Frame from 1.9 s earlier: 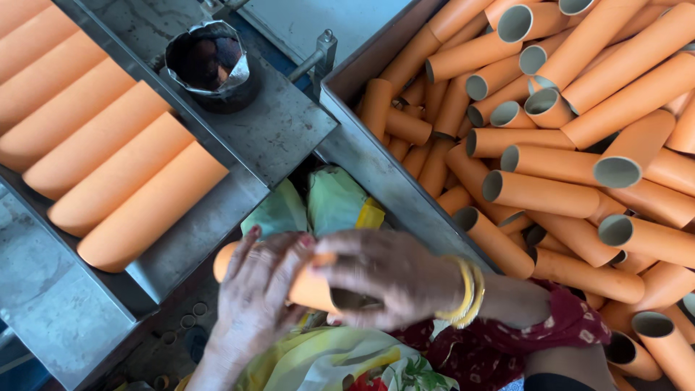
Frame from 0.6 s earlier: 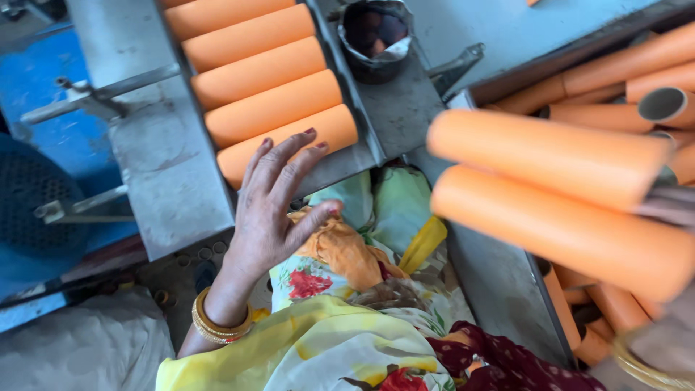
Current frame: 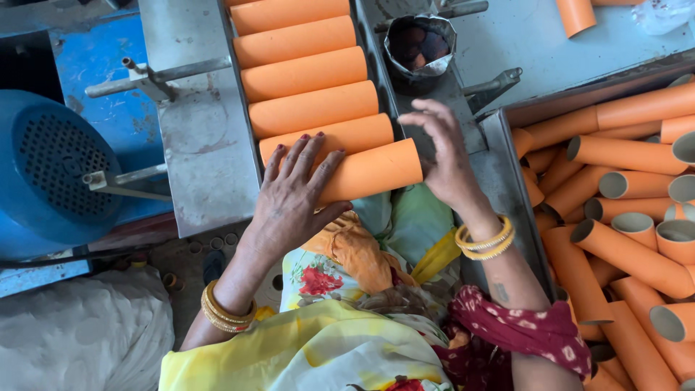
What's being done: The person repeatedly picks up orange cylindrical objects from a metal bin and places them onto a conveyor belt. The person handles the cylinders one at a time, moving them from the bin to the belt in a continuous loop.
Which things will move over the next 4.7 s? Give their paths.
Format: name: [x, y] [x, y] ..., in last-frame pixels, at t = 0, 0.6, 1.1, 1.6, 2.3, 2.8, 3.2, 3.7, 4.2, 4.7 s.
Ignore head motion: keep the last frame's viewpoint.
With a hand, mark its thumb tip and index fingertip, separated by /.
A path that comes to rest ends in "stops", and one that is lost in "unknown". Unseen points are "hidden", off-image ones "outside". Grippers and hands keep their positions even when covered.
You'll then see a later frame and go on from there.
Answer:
orange cardboard tube: [326, 138] [356, 148] [342, 165] outside stops
orange cardboard tube: [358, 174] [359, 191] [375, 190] [357, 30] stops
orange cardboard tube: hidden hidden hidden [528, 138] [402, 110] [400, 56] stops
orange cardboard tube: hidden hidden hidden hidden [575, 217] [674, 193] [458, 231] [362, 153] [342, 115] [342, 115]
orange cardboard tube: hidden hidden hidden hidden [598, 280] [598, 280] [587, 302] [576, 323] [613, 232] [396, 170]
left hand: [347, 204]/[337, 147] [340, 221]/[335, 169] [357, 219]/[351, 182] [438, 261]/[460, 221] [359, 161]/[355, 101] [398, 195]/[397, 130] [432, 272]/[448, 190] [350, 179]/[350, 128] [411, 229]/[422, 161] [367, 202]/[371, 141]
right hand: [403, 154]/[405, 119] [601, 253]/[622, 229] [549, 198]/[550, 159] [495, 202]/[505, 162] [563, 243]/[594, 219] [616, 224]/[679, 199] [525, 248]/[538, 201] [577, 298]/[576, 276] outside [558, 245]/[570, 231]

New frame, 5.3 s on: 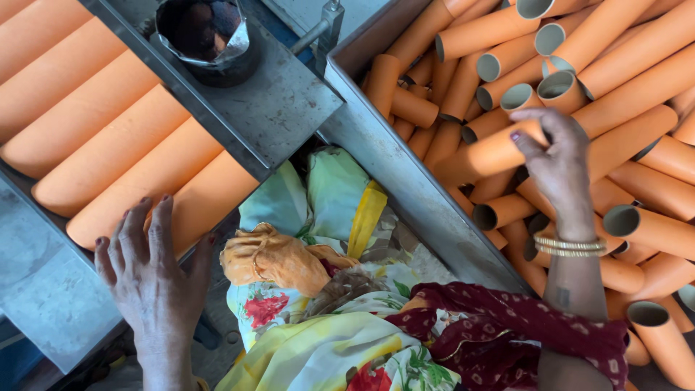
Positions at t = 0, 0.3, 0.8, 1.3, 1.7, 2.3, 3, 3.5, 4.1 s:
orange cardboard tube: [201, 206] [98, 148] stops
orange cardboard tube: [489, 155] [451, 141] [233, 211] [206, 214] [134, 186] stops
orange cardboard tube: [380, 89] [380, 89] [380, 89] [401, 103] [488, 51] [219, 230] [197, 206] [58, 148] [58, 148]
orange cardboard tube: hidden hidden hidden hidden hidden [441, 163] [436, 89] [323, 263] [206, 221]
left hand: [211, 236]/[163, 197] [289, 257]/[242, 202] [232, 254]/[190, 209] [217, 250]/[176, 212] [263, 246]/[214, 197] [225, 270]/[176, 225] [205, 247]/[160, 205] [311, 280]/[284, 221] [220, 249]/[179, 210]
right hand: [514, 137]/[518, 120] [490, 158]/[489, 172] [400, 76]/[400, 56] [402, 84]/[415, 65] [511, 104]/[519, 104] [427, 132]/[431, 119] [445, 91]/[444, 83] [362, 313]/[348, 298] [482, 184]/[500, 156]

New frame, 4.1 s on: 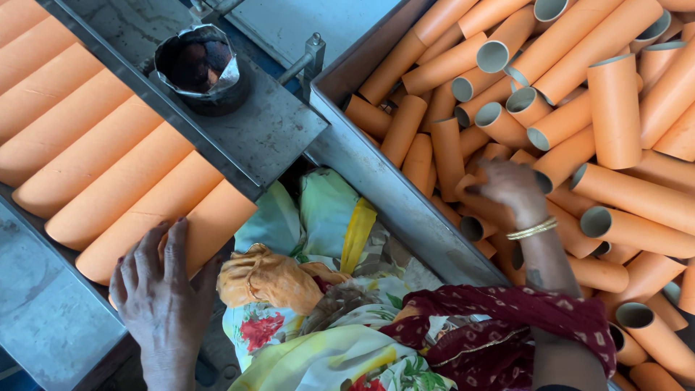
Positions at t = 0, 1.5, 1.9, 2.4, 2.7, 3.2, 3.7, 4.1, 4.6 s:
orange cardboard tube: [206, 230] [111, 196] stops
orange cardboard tube: [485, 201] [296, 179] [298, 180] [296, 197] [294, 209] [214, 230] [159, 201] [145, 207] [145, 207]
orange cardboard tube: hidden [447, 161] [450, 141] [195, 194] [94, 217] [81, 171] [81, 171] [83, 151] [67, 179]
orange cardboard tube: hidden hidden hidden hidden hidden hidden hidden [433, 156] [473, 74]
orange cardboard tube: hidden hidden hidden hidden hidden hidden hidden [452, 183] [472, 135]
left hand: [217, 261]/[178, 222] [297, 234]/[282, 206] [304, 206]/[282, 172] [313, 179]/[303, 162] [302, 233]/[278, 198] [213, 284]/[166, 229] [165, 238]/[119, 201] [143, 175]/[89, 127] [121, 182]/[78, 142]
right hand: [466, 192]/[482, 166] [442, 141]/[443, 113] [464, 123]/[477, 106] [338, 152]/[337, 139] [235, 161]/[221, 141] [422, 102]/[424, 79] [432, 134]/[445, 106] [459, 170]/[455, 163] [540, 122]/[551, 109]

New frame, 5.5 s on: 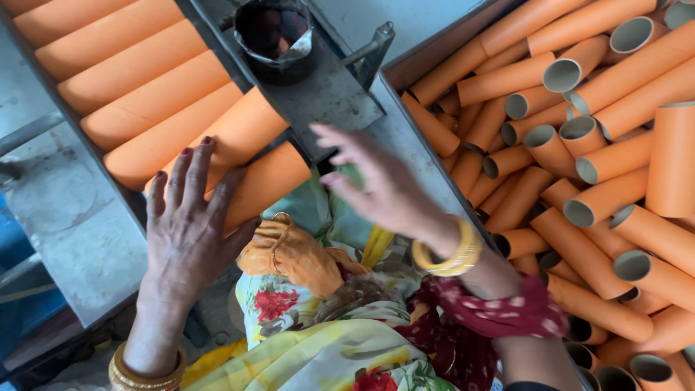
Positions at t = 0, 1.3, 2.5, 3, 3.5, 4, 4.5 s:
orange cardboard tube: [223, 141] [241, 99] stops
orange cardboard tube: [261, 182] [250, 154] [214, 121] stops
orange cardboard tube: hidden [552, 61] [228, 159] [215, 168] [191, 136] stops
orange cardboard tube: hidden hidden hidden [626, 160] [284, 161] [235, 157] [232, 154]
orange cardboard tube: hidden hidden [519, 199] [578, 189] [303, 216] [270, 190] [267, 189]
left hand: [255, 222]/[235, 168] [274, 208]/[245, 152] [233, 202]/[204, 169] [259, 209]/[236, 165] [289, 256]/[253, 195] [267, 217]/[238, 169] [263, 219]/[235, 171]
right hand: [331, 180]/[322, 131] [541, 133]/[549, 117] [536, 208]/[545, 200] [663, 225]/[677, 219] [348, 176]/[349, 162] [333, 159]/[330, 126] [587, 186]/[587, 158]

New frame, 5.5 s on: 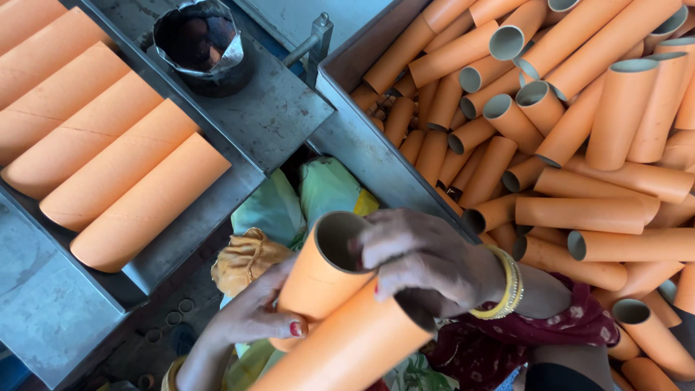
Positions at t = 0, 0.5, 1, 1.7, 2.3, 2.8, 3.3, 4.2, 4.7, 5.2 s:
orange cardboard tube: [320, 272] [213, 208] [112, 172] [112, 172] [112, 172] [112, 172] [112, 172] [112, 172] [112, 172] hidden
orange cardboard tube: [347, 348] [363, 216] [345, 270] [216, 211] [177, 208] [107, 166] stops
orange cardboard tube: hidden hidden hidden hidden [508, 139] [318, 258] [194, 223] [136, 201] stops
orange cardboard tube: hidden hidden hidden hidden hidden [507, 159] [507, 149] [311, 259] [192, 221] [169, 218]
orange cardboard tube: hidden hidden hidden hidden [480, 194] [480, 194] [480, 194] [480, 194] [492, 191] [495, 138]
left hand: [307, 332]/[326, 249] [217, 247]/[171, 200] [295, 311]/[277, 235] [233, 232]/[195, 184] [226, 226]/[192, 181] [321, 283]/[334, 234] [214, 243]/[174, 202] [316, 288]/[320, 224] [218, 236]/[176, 190] [223, 230]/[177, 184]
right hand: [391, 315]/[384, 288] [398, 203]/[397, 198] [389, 263]/[386, 266] [447, 179]/[441, 148] [546, 136]/[533, 116] [401, 246]/[375, 240] [517, 176]/[539, 147] [398, 263]/[396, 203] [438, 188]/[433, 177] [482, 153]/[507, 106]

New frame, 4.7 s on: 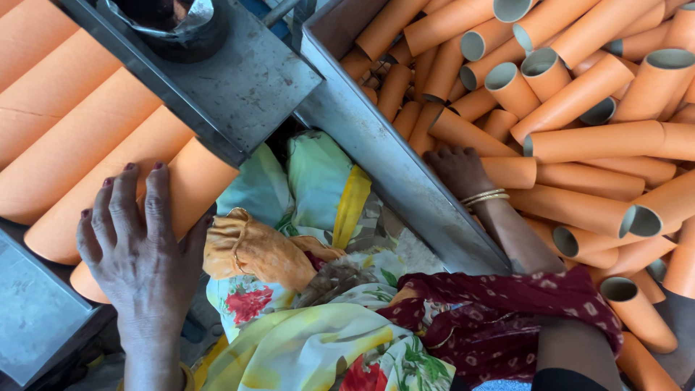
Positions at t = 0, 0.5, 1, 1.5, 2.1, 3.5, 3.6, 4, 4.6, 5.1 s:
orange cardboard tube: [176, 201] [150, 197] [77, 82] [77, 82] [77, 82] [77, 82] [77, 82] [77, 82] hidden hidden
orange cardboard tube: [489, 172] [497, 115] [318, 236] [186, 199] [135, 190] [94, 141] stops
orange cardboard tube: [469, 135] [469, 135] [469, 135] [481, 149] [499, 77] [159, 176] [129, 175] stops
orange cardboard tube: hidden hidden hidden hidden hidden [679, 199] [643, 205] [418, 242] [150, 183] [142, 164]
left hand: [207, 217]/[158, 168] [211, 211]/[159, 161] [306, 268]/[290, 202] [199, 225]/[142, 193] [216, 232]/[160, 184] [202, 223]/[150, 186] [228, 233]/[182, 186] [349, 277]/[353, 234] [148, 236]/[94, 199] [146, 231]/[100, 199]
right hand: [434, 169]/[429, 157] [483, 132]/[513, 80] [389, 267]/[383, 194] [442, 150]/[437, 117] [532, 121]/[565, 120] [617, 203]/[624, 190] [647, 198]/[655, 180] [495, 342]/[503, 330] [518, 172]/[549, 137] [505, 167]/[539, 155]

